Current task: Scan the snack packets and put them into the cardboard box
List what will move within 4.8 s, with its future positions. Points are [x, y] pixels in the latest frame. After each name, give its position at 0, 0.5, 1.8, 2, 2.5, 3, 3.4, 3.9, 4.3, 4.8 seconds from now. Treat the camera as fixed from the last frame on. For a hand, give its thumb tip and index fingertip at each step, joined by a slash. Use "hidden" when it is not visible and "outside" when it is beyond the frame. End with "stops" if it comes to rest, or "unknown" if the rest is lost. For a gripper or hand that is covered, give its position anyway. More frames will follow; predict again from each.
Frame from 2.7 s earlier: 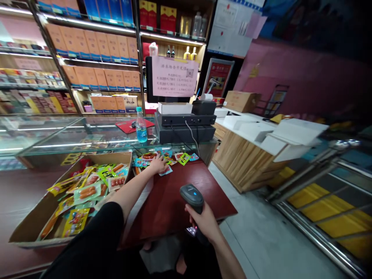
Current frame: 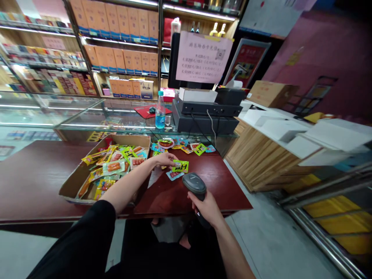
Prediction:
gray handheld barcode scanner: [196, 189] [186, 189] [205, 190] [204, 190] [203, 190] [203, 189] [205, 190] [198, 184] [196, 186] [193, 187]
lime green snack packet: [181, 167] [129, 176] hidden hidden hidden hidden hidden hidden hidden hidden
lime green snack packet: hidden [159, 159] hidden hidden hidden [169, 159] [175, 157] [177, 162] [179, 165] [171, 153]
left hand: [178, 167]/[179, 163] [126, 153]/[124, 149] [164, 154]/[164, 152] [167, 155]/[165, 153] [166, 157]/[165, 156] [173, 164]/[170, 153] [177, 155]/[175, 157] [180, 164]/[177, 164] [179, 167]/[175, 165] [174, 154]/[168, 154]
right hand: [189, 192]/[191, 195] [180, 193]/[182, 195] [198, 192]/[200, 195] [198, 192]/[200, 195] [197, 192]/[199, 195] [196, 191]/[198, 194] [198, 193]/[200, 195] [191, 187]/[192, 188] [190, 188]/[191, 189] [187, 191]/[188, 191]

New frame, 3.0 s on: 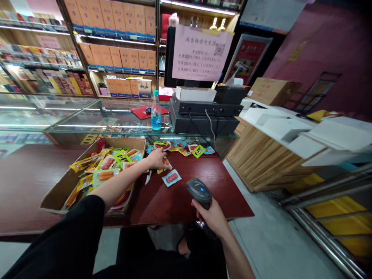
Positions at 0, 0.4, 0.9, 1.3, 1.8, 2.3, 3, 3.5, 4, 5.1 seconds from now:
gray handheld barcode scanner: [201, 196] [202, 197] [195, 191] [192, 193] [189, 193] [180, 192] [198, 197] [197, 194] [184, 204] [191, 196]
lime green snack packet: [164, 162] [171, 160] [173, 166] [175, 169] [166, 157] [119, 186] stops
blue mini sausage packet: [171, 178] [171, 178] [171, 178] [171, 178] [171, 178] [171, 178] [173, 176] [176, 172] stops
left hand: [169, 168]/[166, 156] [173, 158]/[171, 160] [176, 168]/[173, 168] [175, 171]/[171, 168] [169, 158]/[163, 157] [128, 149]/[123, 151] [172, 188]/[172, 174] [177, 175]/[176, 171] [178, 178]/[176, 172] [178, 175]/[174, 170]
right hand: [192, 199]/[195, 201] [194, 201]/[197, 203] [187, 195]/[188, 195] [185, 196]/[188, 196] [182, 198]/[184, 198] [174, 198]/[177, 197] [191, 200]/[194, 202] [189, 197]/[192, 198] [179, 209]/[180, 204] [185, 200]/[187, 199]

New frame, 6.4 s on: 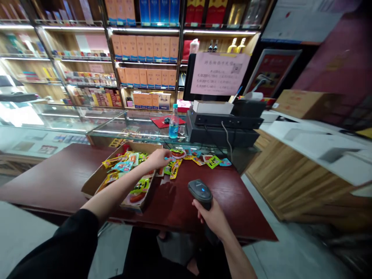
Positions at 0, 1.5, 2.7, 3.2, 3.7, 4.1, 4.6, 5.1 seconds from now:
gray handheld barcode scanner: [202, 196] [216, 200] [215, 200] [201, 193] [225, 200] [257, 214] [230, 201] [203, 201]
long yellow snack packet: [175, 169] [194, 175] [194, 171] [129, 179] hidden hidden hidden hidden
blue mini sausage packet: hidden hidden hidden hidden hidden hidden [199, 166] [180, 176]
blue mini sausage packet: [225, 162] [225, 162] [225, 162] [225, 162] [225, 162] [227, 162] [208, 162] [188, 162]
lime green snack packet: [213, 162] [213, 162] [213, 162] [213, 162] [213, 162] [219, 160] [198, 172] [168, 191]
small yellow-orange snack packet: [199, 161] [199, 161] [199, 161] [199, 161] [199, 161] [199, 161] [175, 169] [169, 174]
left hand: [172, 159]/[171, 157] [186, 174]/[186, 171] [186, 170]/[186, 167] [131, 155]/[132, 154] [197, 174]/[197, 173] [227, 168]/[227, 161] [195, 174]/[196, 168] [185, 176]/[181, 174]
right hand: [194, 200]/[196, 201] [208, 201]/[210, 206] [206, 201]/[208, 204] [194, 195]/[195, 197] [216, 200]/[216, 203] [247, 208]/[244, 214] [219, 200]/[216, 203] [194, 202]/[196, 203]

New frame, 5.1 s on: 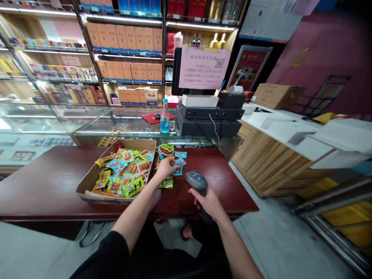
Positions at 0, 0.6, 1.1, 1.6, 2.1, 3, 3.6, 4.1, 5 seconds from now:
gray handheld barcode scanner: [198, 186] [196, 177] [196, 177] [189, 177] [204, 181] [203, 180] [203, 181] [200, 181] [204, 180]
blue mini sausage packet: [179, 163] [179, 160] [179, 159] [139, 155] stops
blue mini sausage packet: [178, 170] [178, 170] [178, 170] [178, 170] [181, 161] [185, 162] [184, 158] [184, 160] [185, 164]
small yellow-orange snack packet: [165, 167] [158, 174] stops
left hand: [179, 167]/[175, 165] [178, 166]/[177, 165] [180, 166]/[179, 165] [136, 143]/[134, 141] [183, 161]/[181, 159] [187, 164]/[184, 164] [185, 160]/[184, 160] [187, 162]/[186, 160] [187, 161]/[184, 163]
right hand: [190, 188]/[192, 189] [189, 180]/[191, 182] [189, 179]/[191, 183] [182, 180]/[185, 183] [197, 183]/[199, 186] [196, 181]/[198, 182] [196, 183]/[198, 185] [194, 183]/[196, 184] [197, 182]/[199, 185]

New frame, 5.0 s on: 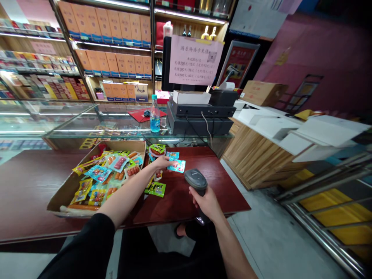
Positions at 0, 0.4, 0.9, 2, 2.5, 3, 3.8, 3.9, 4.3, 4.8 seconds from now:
gray handheld barcode scanner: [197, 184] [198, 186] [189, 183] [202, 189] [196, 190] [194, 193] [194, 195] stops
blue mini sausage packet: [177, 166] [162, 153] [133, 161] hidden hidden hidden hidden hidden hidden hidden
blue mini sausage packet: [173, 155] [173, 155] [173, 155] [175, 169] [174, 170] [173, 176] [176, 172] [176, 172] [176, 171] [172, 164]
left hand: [179, 163]/[176, 165] [167, 149]/[164, 152] [127, 148]/[125, 148] [180, 165]/[176, 171] [174, 176]/[174, 170] [172, 177]/[169, 169] [174, 169]/[173, 168] [176, 168]/[174, 167] [177, 168]/[173, 166] [172, 161]/[167, 160]
right hand: [190, 187]/[192, 189] [190, 189]/[192, 191] [181, 187]/[183, 189] [195, 192]/[197, 194] [189, 193]/[191, 194] [188, 196]/[190, 197] [188, 198]/[190, 200] [187, 199]/[189, 200] stops

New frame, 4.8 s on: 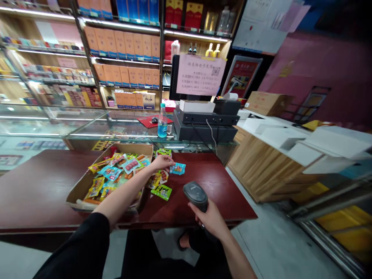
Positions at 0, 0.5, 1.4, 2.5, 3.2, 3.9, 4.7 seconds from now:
gray handheld barcode scanner: [197, 199] [191, 192] [206, 198] [202, 199] [196, 194] [199, 194] [200, 196]
blue mini sausage packet: [178, 168] [127, 174] stops
lime green snack packet: [162, 191] [162, 191] [179, 178] [179, 175] [153, 154] hidden hidden
yellow-edged sausage packet: [163, 177] [163, 177] [163, 177] [163, 177] [163, 177] [168, 176] [177, 170]
left hand: [179, 164]/[173, 163] [126, 160]/[124, 161] [180, 183]/[180, 173] [176, 178]/[178, 173] [154, 159]/[150, 153] [173, 173]/[170, 169] [173, 175]/[175, 173]
right hand: [191, 203]/[193, 203] [184, 196]/[186, 198] [200, 201]/[201, 201] [196, 201]/[197, 203] [190, 198]/[192, 199] [193, 198]/[194, 199] [194, 199]/[195, 201]

